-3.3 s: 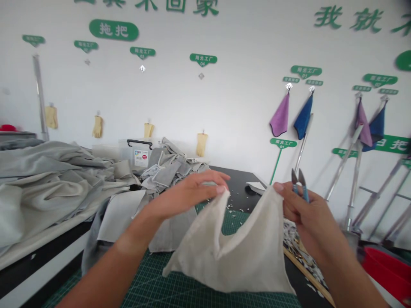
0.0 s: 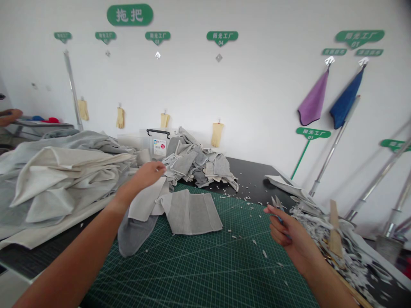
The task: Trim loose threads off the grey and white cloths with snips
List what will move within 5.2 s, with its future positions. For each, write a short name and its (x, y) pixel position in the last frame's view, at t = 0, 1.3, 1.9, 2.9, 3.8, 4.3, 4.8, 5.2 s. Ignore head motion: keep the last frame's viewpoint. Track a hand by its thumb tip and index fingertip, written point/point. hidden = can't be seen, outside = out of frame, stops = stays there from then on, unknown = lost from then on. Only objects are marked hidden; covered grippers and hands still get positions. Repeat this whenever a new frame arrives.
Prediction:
blue thread snips: (279, 211) (240, 236) (231, 242) (236, 236) (235, 236) (235, 236) (239, 233) (238, 233)
grey patchwork cloth: (191, 213) (214, 272) (208, 278) (218, 267) (216, 259) (215, 259) (223, 266) (222, 264)
dark grey and white cloth bundle: (143, 212) (143, 212) (143, 212) (143, 212) (154, 207) (164, 218) (175, 232) (172, 232)
left hand: (165, 171)/(164, 171) (225, 228)/(216, 243) (219, 239)/(216, 245) (220, 213)/(219, 219) (163, 183)/(162, 177) (177, 194)/(175, 191) (181, 187)/(179, 185) (153, 186)/(151, 185)
right hand: (271, 206)/(265, 212) (234, 236)/(232, 233) (227, 244)/(227, 247) (230, 235)/(231, 246) (230, 237)/(231, 248) (229, 237)/(232, 248) (233, 234)/(235, 245) (232, 235)/(233, 245)

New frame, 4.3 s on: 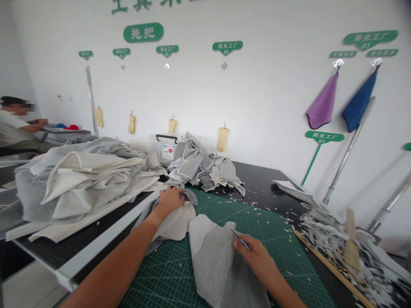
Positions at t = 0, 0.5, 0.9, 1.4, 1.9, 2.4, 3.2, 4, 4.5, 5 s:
blue thread snips: (241, 240) (245, 237) (245, 237) (245, 237) (245, 235) (256, 227) (256, 229) (272, 240) hidden hidden
grey patchwork cloth: (222, 261) (230, 269) (229, 268) (227, 265) (228, 265) (235, 259) (235, 252) (240, 256) (243, 258) (257, 264)
dark grey and white cloth bundle: (172, 219) (183, 233) (179, 233) (179, 233) (179, 233) (175, 234) (155, 216) stops
left hand: (184, 197)/(183, 194) (188, 189)/(186, 188) (162, 189)/(160, 187) (147, 189)/(146, 188) (171, 184)/(170, 185) (210, 229)/(210, 216) (206, 211)/(204, 205) (202, 216)/(203, 214) (204, 219)/(206, 216) (210, 222)/(209, 224)
right hand: (236, 241)/(239, 252) (240, 238)/(242, 249) (239, 239)/(239, 250) (239, 238)/(241, 249) (240, 237)/(244, 248) (250, 227)/(256, 239) (251, 229)/(255, 241) (271, 240)/(272, 241) unknown

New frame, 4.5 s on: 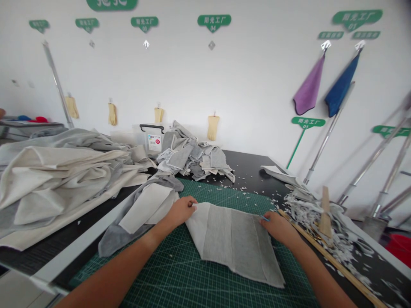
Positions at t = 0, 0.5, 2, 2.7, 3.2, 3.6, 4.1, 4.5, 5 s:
grey patchwork cloth: (232, 239) (245, 242) (241, 244) stops
left hand: (195, 208)/(196, 205) (201, 210)/(200, 212) (211, 204)/(210, 209) (212, 201)/(214, 206) (213, 202)/(215, 207) (212, 201)/(215, 205) (212, 202)/(216, 205) (213, 204)/(212, 209) (213, 204)/(212, 210)

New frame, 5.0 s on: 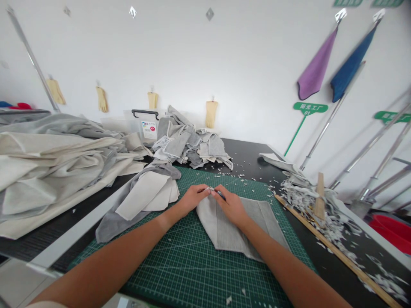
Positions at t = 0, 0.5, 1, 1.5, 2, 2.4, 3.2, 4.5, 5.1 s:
blue thread snips: (218, 192) (222, 190) (221, 191) (228, 185) (266, 172) (370, 137) (250, 186) (222, 188) (220, 189)
grey patchwork cloth: (238, 227) (238, 226) (239, 226) (241, 223) (248, 200) (256, 163) (228, 238) (225, 244) (225, 245)
left hand: (211, 191)/(210, 197) (211, 190)/(212, 195) (211, 189)/(213, 195) (215, 196)/(214, 198) (214, 183)/(208, 192) (207, 137)/(209, 147) (209, 188)/(207, 192) (212, 185)/(214, 187) (212, 185)/(214, 186)
right hand: (215, 193)/(215, 195) (218, 189)/(218, 195) (216, 190)/(215, 191) (224, 184)/(224, 190) unknown

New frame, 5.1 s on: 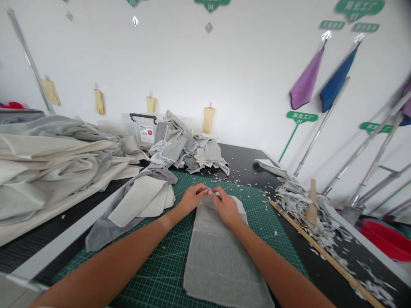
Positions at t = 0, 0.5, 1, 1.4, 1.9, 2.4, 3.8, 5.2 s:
blue thread snips: (216, 194) (215, 195) (215, 195) (215, 195) (215, 195) (215, 195) (256, 164) (356, 172)
grey patchwork cloth: (220, 252) (221, 252) (221, 253) (221, 252) (221, 251) (221, 252) (234, 216) (256, 190)
left hand: (208, 190)/(210, 192) (208, 191)/(210, 193) (209, 192)/(210, 195) (209, 192)/(210, 195) (208, 191)/(210, 194) (208, 191)/(210, 194) (215, 204)/(212, 208) (195, 170)/(196, 174)
right hand: (212, 193)/(213, 195) (212, 193)/(212, 196) (212, 194)/(211, 197) (212, 193)/(212, 198) (212, 193)/(212, 197) (212, 194)/(212, 197) (248, 165)/(249, 169) (331, 172)/(349, 189)

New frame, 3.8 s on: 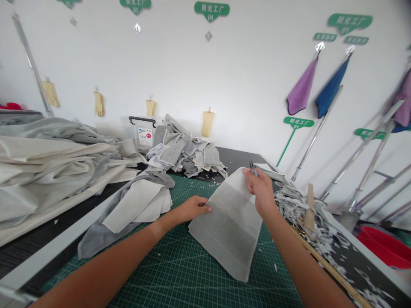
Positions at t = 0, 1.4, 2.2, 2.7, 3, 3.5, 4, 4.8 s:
blue thread snips: (253, 169) (349, 179) (348, 163) (291, 187) (271, 203) (231, 199) (211, 198) (211, 198)
grey patchwork cloth: (231, 222) (253, 196) (246, 176) (238, 211) (234, 226) (228, 226) (232, 226) (231, 227)
left hand: (213, 209)/(209, 214) (193, 176)/(193, 179) (184, 137)/(184, 137) (199, 176)/(196, 181) (199, 198)/(196, 201) (201, 201)/(200, 202) (203, 199)/(206, 197) (203, 195)/(205, 197)
right hand: (246, 170)/(247, 174) (325, 179)/(343, 196) (323, 164)/(344, 181) (285, 189)/(305, 206) (264, 202)/(275, 212) (227, 198)/(225, 200) (210, 198)/(209, 197) (208, 197)/(209, 198)

